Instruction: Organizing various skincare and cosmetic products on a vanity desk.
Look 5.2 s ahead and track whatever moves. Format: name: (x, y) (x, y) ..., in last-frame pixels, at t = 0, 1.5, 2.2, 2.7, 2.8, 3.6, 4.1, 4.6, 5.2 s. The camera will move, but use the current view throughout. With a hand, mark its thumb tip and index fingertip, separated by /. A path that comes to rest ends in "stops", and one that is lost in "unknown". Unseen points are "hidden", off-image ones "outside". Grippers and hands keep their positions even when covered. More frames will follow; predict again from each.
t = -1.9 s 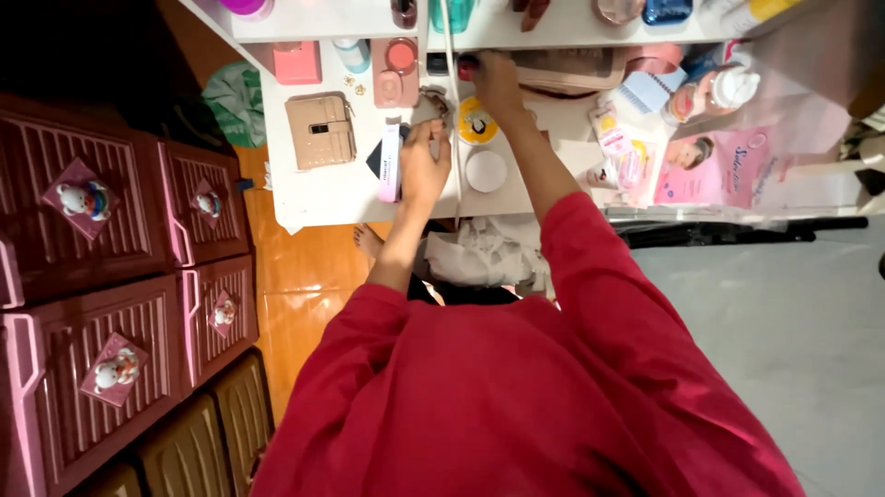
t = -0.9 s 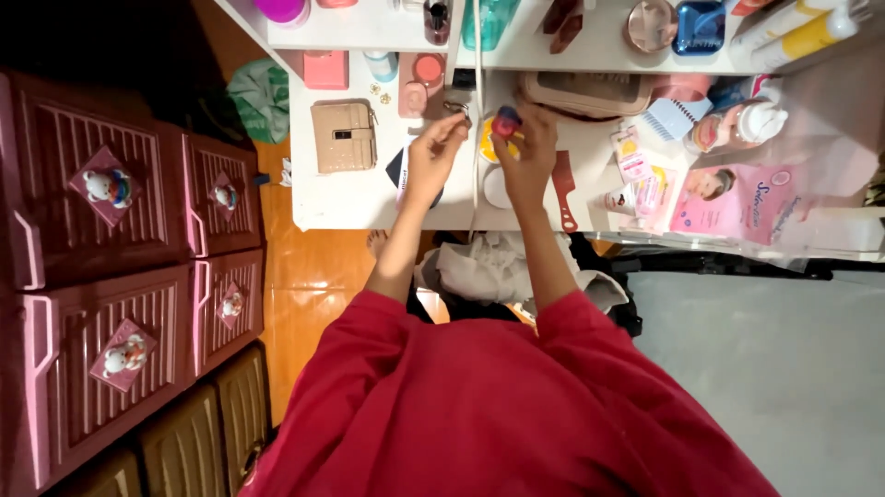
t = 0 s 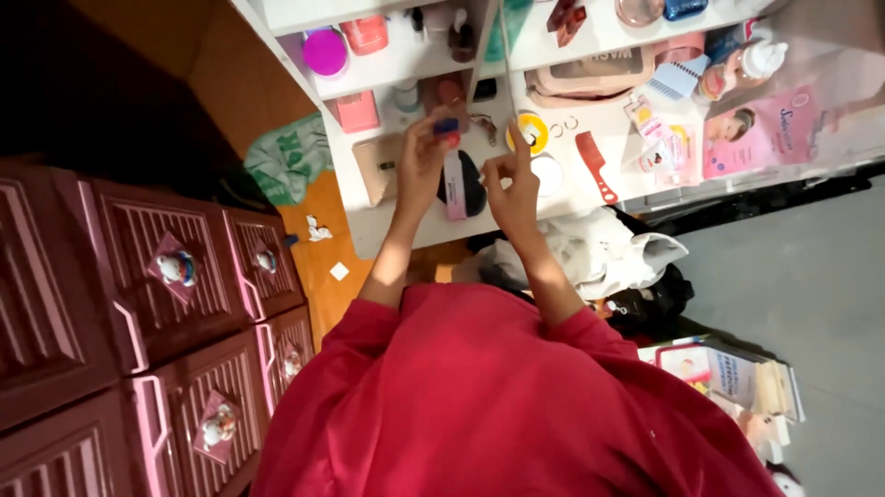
small red bottle with blue cap: (447, 133) (429, 46) (432, 54) (428, 53) (426, 50) (430, 69) stops
pink Selection cotton pack in clear plastic: (759, 133) (759, 133) (759, 133) (759, 133) (759, 133) (759, 133) (759, 133) (759, 133) (784, 205)
left hand: (448, 142)/(434, 114) (431, 60)/(419, 45) (434, 69)/(422, 53) (432, 68)/(418, 50) (430, 66)/(416, 49) (429, 67)/(417, 46) (538, 142)/(542, 121) (596, 206)/(608, 169) (669, 185)/(677, 169)
right hand: (486, 164)/(509, 123) (457, 28)/(456, 23) (448, 30)/(454, 24) (466, 46)/(463, 36) (467, 42)/(467, 37) (460, 65)/(463, 44) (581, 201)/(585, 191) (652, 215)/(667, 210) (779, 243)/(811, 253)

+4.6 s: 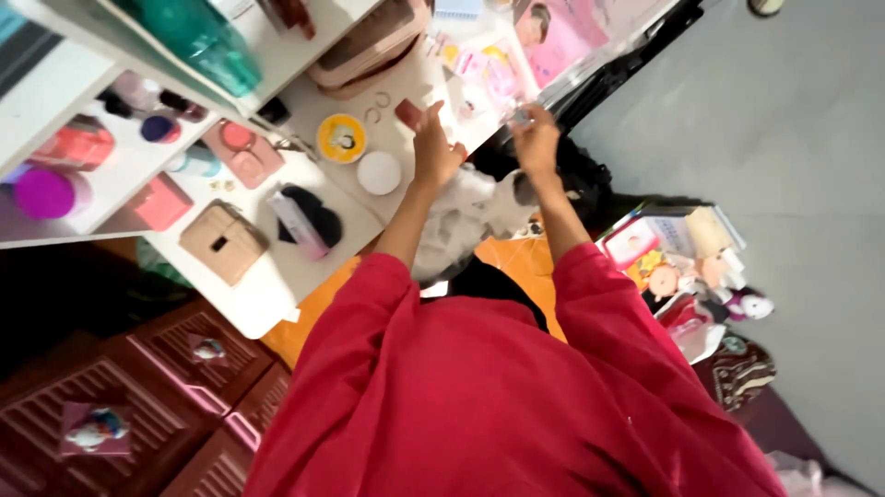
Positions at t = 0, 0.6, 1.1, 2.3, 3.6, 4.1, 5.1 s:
pink Selection cotton pack in clear plastic: (564, 34) (608, 44) (636, 29) (639, 60) (625, 39) (614, 45) (590, 45)
left hand: (456, 142)/(443, 100) (490, 89)/(483, 70) (640, 85)/(625, 13) (702, 30)/(691, 30) outside outside outside
right hand: (517, 118)/(528, 104) (638, 81)/(673, 74) (709, 41)/(705, 41) (706, 48)/(711, 45) (723, 37)/(729, 41) (719, 42)/(724, 40) (618, 106)/(624, 111)

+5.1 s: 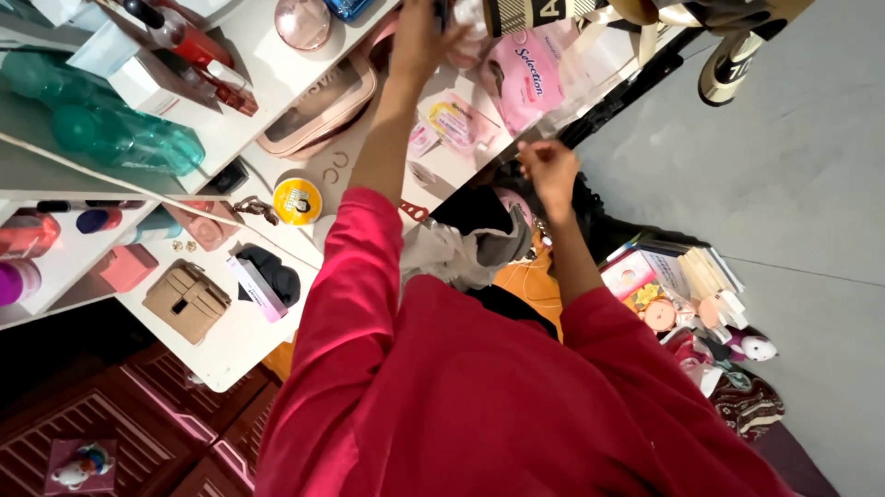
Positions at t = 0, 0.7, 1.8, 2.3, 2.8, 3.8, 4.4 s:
false eyelash boxes: hidden (442, 129) (440, 105) (391, 184) (311, 253) (302, 260) (297, 262)
pink and yellow spout sachets: (451, 124) (451, 124) (451, 124) (451, 124) (451, 124) (410, 130) (414, 133)
left hand: (466, 26)/outside (430, 71)/(392, 58) (394, 110)/(398, 108) (375, 209)/(349, 171) (324, 252)/(279, 231) (309, 270)/(256, 255) (304, 273)/(256, 261)
right hand: (524, 143)/(531, 148) (455, 165)/(459, 136) (465, 118)/(443, 127) (410, 216)/(419, 182) (336, 281)/(322, 247) (355, 186)/(363, 166) (402, 165)/(403, 155)

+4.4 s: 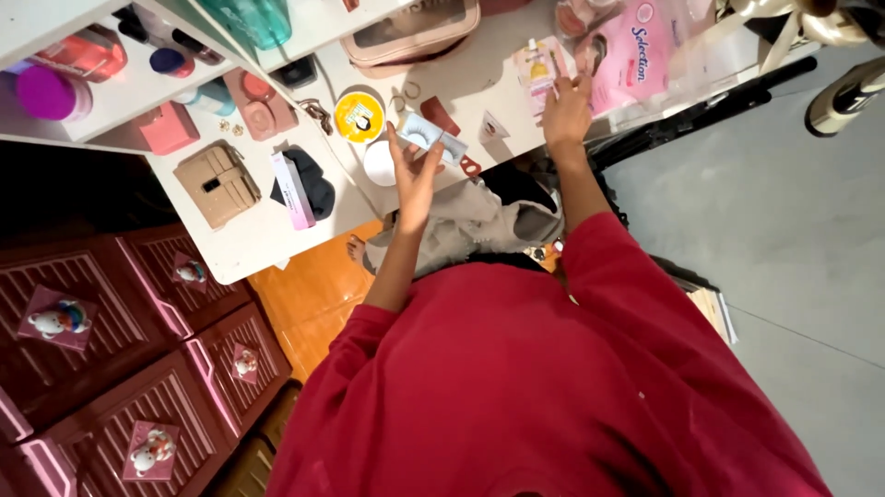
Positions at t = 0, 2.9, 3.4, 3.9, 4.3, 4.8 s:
false eyelash boxes: (431, 139) (416, 129) (384, 132) (382, 128) (492, 190) (521, 232)
small white cosmetic tube: (492, 130) hidden outside stops
left hand: (438, 151)/(390, 125) (423, 132)/(380, 123) (389, 133)/(350, 133) (385, 127)/(360, 130) (485, 195)/(459, 185) (500, 235)/(494, 213)

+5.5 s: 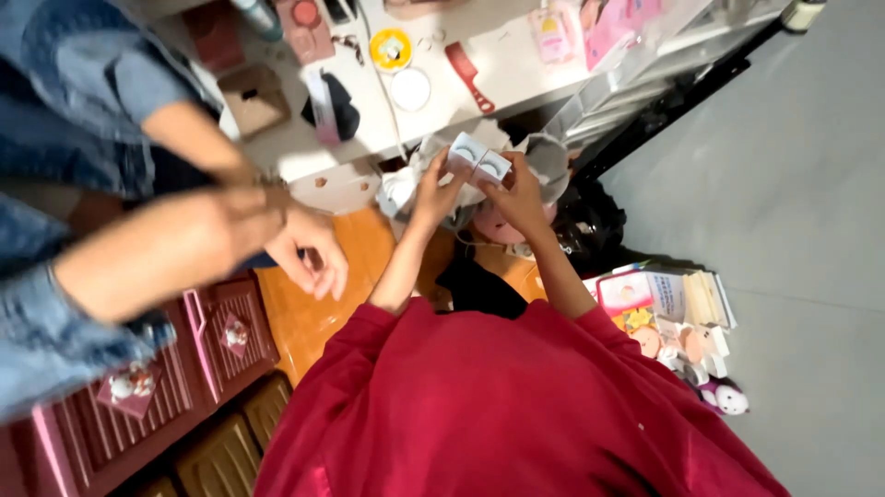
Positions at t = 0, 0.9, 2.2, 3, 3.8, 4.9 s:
false eyelash boxes: (478, 160) (554, 35) (427, 7) (405, 16) outside (417, 146)
left hand: (467, 169)/(453, 143) (562, 37)/(537, 18) (408, 20)/(399, 3) outside outside (404, 152)/(410, 134)
right hand: (480, 180)/(497, 156) (548, 50)/(571, 36) (423, 9)/(425, 10) (400, 24)/(413, 21) outside (420, 156)/(429, 142)

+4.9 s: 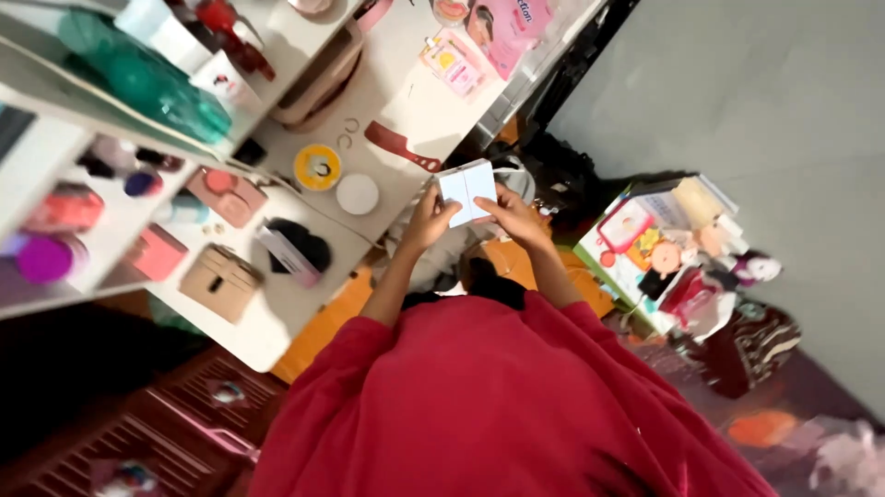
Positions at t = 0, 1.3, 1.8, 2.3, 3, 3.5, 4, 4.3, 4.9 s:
false eyelash boxes: (467, 192) (540, 177) (566, 187) (550, 178) (550, 173) (540, 159) (539, 159) (552, 148) (551, 142)
crumpled white cloth: (442, 251) (493, 235) (530, 255) (553, 253) stops
white vanity drawer: hidden hidden hidden hidden hidden (482, 174) (493, 189) (488, 189) (502, 205)
left hand: (458, 202)/(453, 184) (488, 252)/(486, 246) (509, 274)/(507, 267) (490, 197)/(472, 208) (472, 164)/(458, 163) (482, 184)/(470, 193) (512, 194)/(498, 186) (493, 185)/(490, 174) (527, 205)/(517, 193)
right hand: (479, 199)/(476, 182) (548, 188)/(552, 164) (573, 199)/(578, 177) (554, 193)/(567, 175) (555, 191)/(564, 164) (552, 169)/(547, 150) (554, 159)/(547, 153) (573, 147)/(568, 142) (572, 133)/(575, 131)

